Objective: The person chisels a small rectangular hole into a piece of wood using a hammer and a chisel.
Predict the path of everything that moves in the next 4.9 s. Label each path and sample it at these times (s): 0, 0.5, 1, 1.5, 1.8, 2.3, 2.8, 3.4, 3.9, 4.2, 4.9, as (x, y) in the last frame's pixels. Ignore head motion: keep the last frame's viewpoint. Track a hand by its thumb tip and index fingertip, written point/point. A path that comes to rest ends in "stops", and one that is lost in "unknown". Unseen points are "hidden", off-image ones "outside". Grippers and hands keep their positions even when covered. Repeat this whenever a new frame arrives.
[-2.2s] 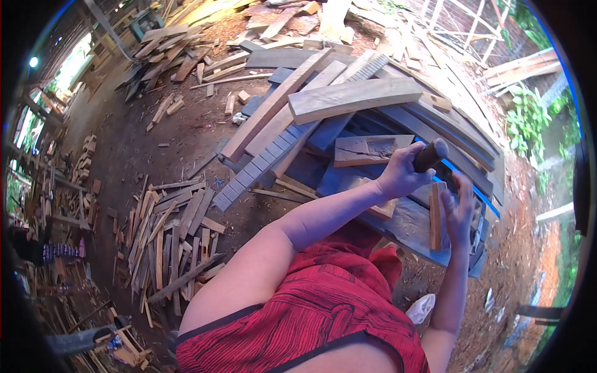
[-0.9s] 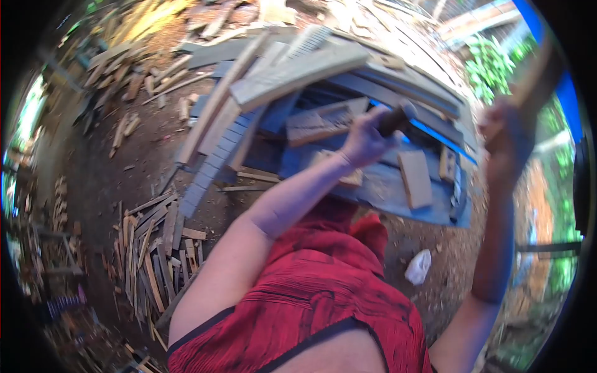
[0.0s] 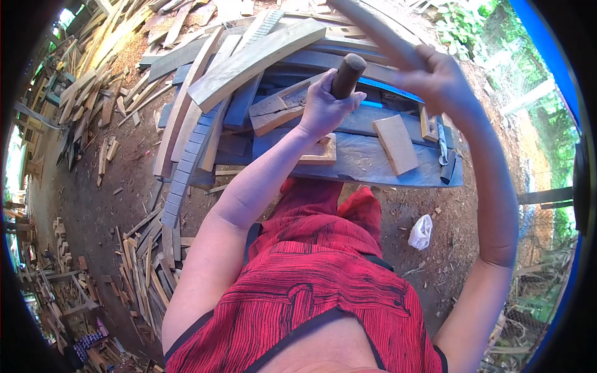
chisel with dark wooden handle: (342, 86) (342, 85) (342, 86) (340, 85) (353, 96) (345, 100) (350, 103) (359, 121) (330, 113) (315, 104) (318, 86)
long wooden block mallet: (384, 35) (481, 39) (369, 62) (397, 130) (399, 139) (399, 139) (399, 139) (399, 139) (399, 139) (399, 139) (396, 128)
left hand: (365, 97)/(351, 90) (364, 96)/(350, 90) (364, 98)/(350, 89) (362, 98)/(348, 90) (374, 111)/(363, 96) (310, 164)/(289, 127) unknown
right hand: (394, 73)/(400, 61) (449, 43)/(446, 33) (387, 104)/(390, 89) (395, 153)/(412, 145) (367, 85)/(376, 51) (344, 70)/(363, 78) (360, 68)/(369, 73) (385, 122)/(385, 109) (346, 106)/(347, 98) (320, 94)/(325, 88) (389, 148)/(407, 123)

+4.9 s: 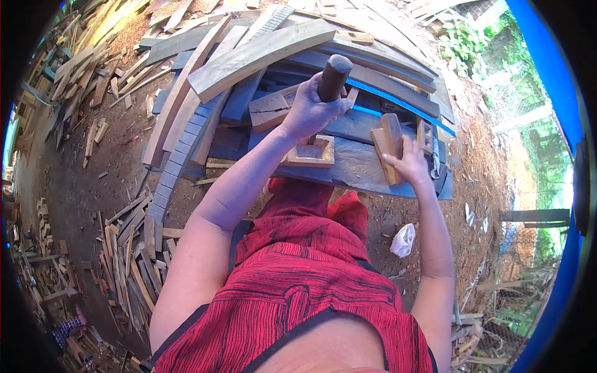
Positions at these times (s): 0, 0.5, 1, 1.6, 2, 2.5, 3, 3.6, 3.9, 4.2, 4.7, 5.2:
chisel with dark wooden handle: (328, 90) (339, 93) (339, 92) (340, 91) (338, 89) (338, 92) (339, 91) (342, 92) (339, 93) (325, 89) (319, 91) (276, 108)
long wooden block mallet: (395, 139) (420, 112) (456, 37) (368, 65) (371, 63) (439, 42) (427, 55) (466, 64) (417, 71) (350, 131) stops
left hand: (351, 104)/(343, 91) (357, 112)/(351, 93) (356, 112)/(350, 95) (358, 110)/(351, 95) (357, 109)/(351, 93) (358, 110)/(353, 93) (358, 110)/(351, 94) (360, 111)/(355, 96) (359, 111)/(349, 100) (348, 102)/(336, 100) (344, 96)/(330, 96) (299, 99)/(288, 102)
right hand: (386, 157)/(405, 134) (417, 133)/(421, 130) (438, 62)/(441, 49) (378, 124)/(385, 109) (391, 89)/(400, 84) (419, 62)/(420, 58) (402, 78)/(407, 59) (445, 66)/(438, 59) (403, 115)/(409, 98) (332, 161)/(345, 153) (331, 161)/(339, 153) (333, 161)/(339, 153)

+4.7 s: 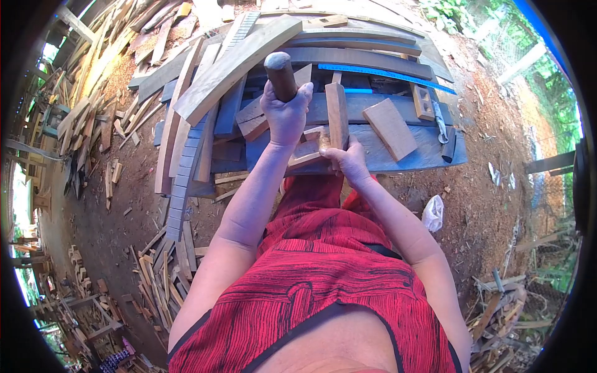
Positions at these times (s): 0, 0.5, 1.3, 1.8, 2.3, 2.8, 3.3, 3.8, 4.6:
chisel with dark wooden handle: (285, 87) (249, 115) (275, 102) (280, 98) (279, 95) (281, 93) (306, 80) (290, 106) (296, 106)
long wooden block mallet: (337, 116) (338, 116) (380, 36) (325, 44) (276, 57) (322, 23) (336, 118) stops
left hand: (310, 84)/(297, 88) (268, 99)/(259, 105) (303, 96)/(291, 99) (309, 94)/(295, 95) (306, 91)/(293, 94) (308, 91)/(296, 94) (328, 83)/(315, 82) (319, 106)/(306, 108) (325, 105)/(314, 107)
right hand: (323, 150)/(332, 140) (325, 150)/(333, 140) (354, 77)/(367, 60) (297, 21)/outside (317, 100)/(326, 79) (331, 84)/(344, 63) (324, 149)/(332, 139) stops

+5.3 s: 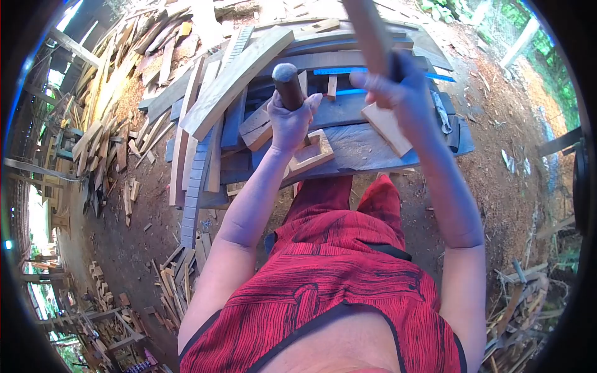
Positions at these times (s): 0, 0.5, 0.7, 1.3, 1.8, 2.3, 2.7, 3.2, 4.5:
chisel with dark wooden handle: (292, 95) (302, 98) (304, 104) (311, 106) (309, 106) (312, 109) (315, 113) (312, 119) (308, 113)
long wooden block mallet: (369, 37) outside (320, 73) (394, 53) (381, 111) (383, 111) (383, 111) (382, 111) (318, 89)
left hand: (319, 96)/(307, 102) (328, 102)/(315, 100) (330, 99)/(316, 97) (338, 107)/(327, 107) (336, 108)/(324, 106) (340, 111)/(329, 110) (343, 114)/(331, 115) (337, 119)/(327, 119) (335, 111)/(324, 104)
right hand: (352, 77)/(366, 62) (356, 31)/(378, 9) (358, 122)/(360, 86) (391, 99)/(404, 84) (385, 134)/(399, 122) (388, 136)/(398, 122) (385, 135)/(400, 123) (386, 134)/(402, 123) (352, 144)/(361, 106)

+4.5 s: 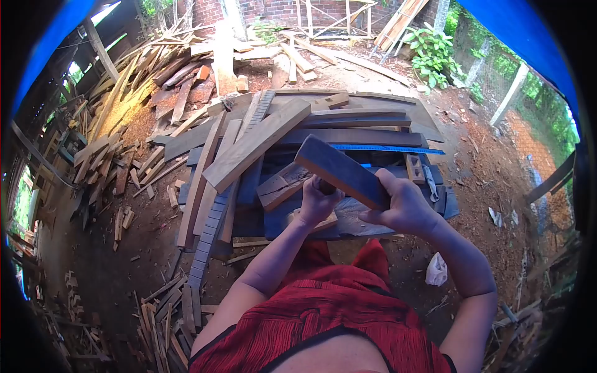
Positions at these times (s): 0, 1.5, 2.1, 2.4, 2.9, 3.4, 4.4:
chisel with dark wooden handle: (326, 186) (332, 193) (351, 176) (357, 191) (364, 201) (356, 212) (348, 204)
long wooden block mallet: (343, 173) (375, 182) stops
left hand: (347, 187)/(339, 180) (335, 215)/(322, 185) (321, 227)/(302, 204) (322, 227)/(303, 203) (321, 237)/(303, 214) (330, 237)/(294, 208) (323, 237)/(293, 203)
right hand: (363, 215)/(371, 187) (332, 193)/(342, 182) (361, 155)/(368, 157) (377, 171)/(381, 175) (386, 193)/(391, 185) (380, 204)/(385, 198) (366, 191)/(372, 188)

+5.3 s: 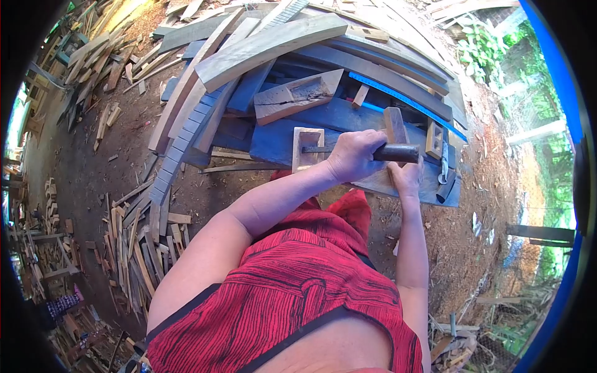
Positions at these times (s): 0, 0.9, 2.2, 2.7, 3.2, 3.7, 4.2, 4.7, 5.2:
chisel with dark wooden handle: (368, 152) (369, 151) (361, 147) (360, 148) (359, 148) (359, 148) (359, 167) (350, 161) (341, 161)
long wooden block mallet: (397, 135) (425, 161) (482, 155) (507, 192) (416, 154) (420, 150) (404, 151) (401, 146) (401, 146)
small pale wood block with rectangular hole: (308, 155) (308, 155) (308, 155) (308, 155) (308, 155) (308, 155) (294, 153) (301, 144) (296, 140)
left hand: (380, 162)/(382, 145) (379, 163)/(381, 145) (373, 156)/(372, 141) (373, 156)/(372, 141) (371, 157)/(371, 141) (373, 156)/(370, 142) (364, 181)/(367, 164) (318, 167)/(308, 123) (304, 166)/(287, 128)
right hand: (391, 161)/(407, 149) (418, 196)/(428, 184) (439, 185)/(445, 174) (478, 191)/(482, 176) (421, 189)/(429, 175) (404, 188)/(411, 176) (398, 184)/(418, 164) (369, 180)/(375, 159) (362, 186)/(360, 156)

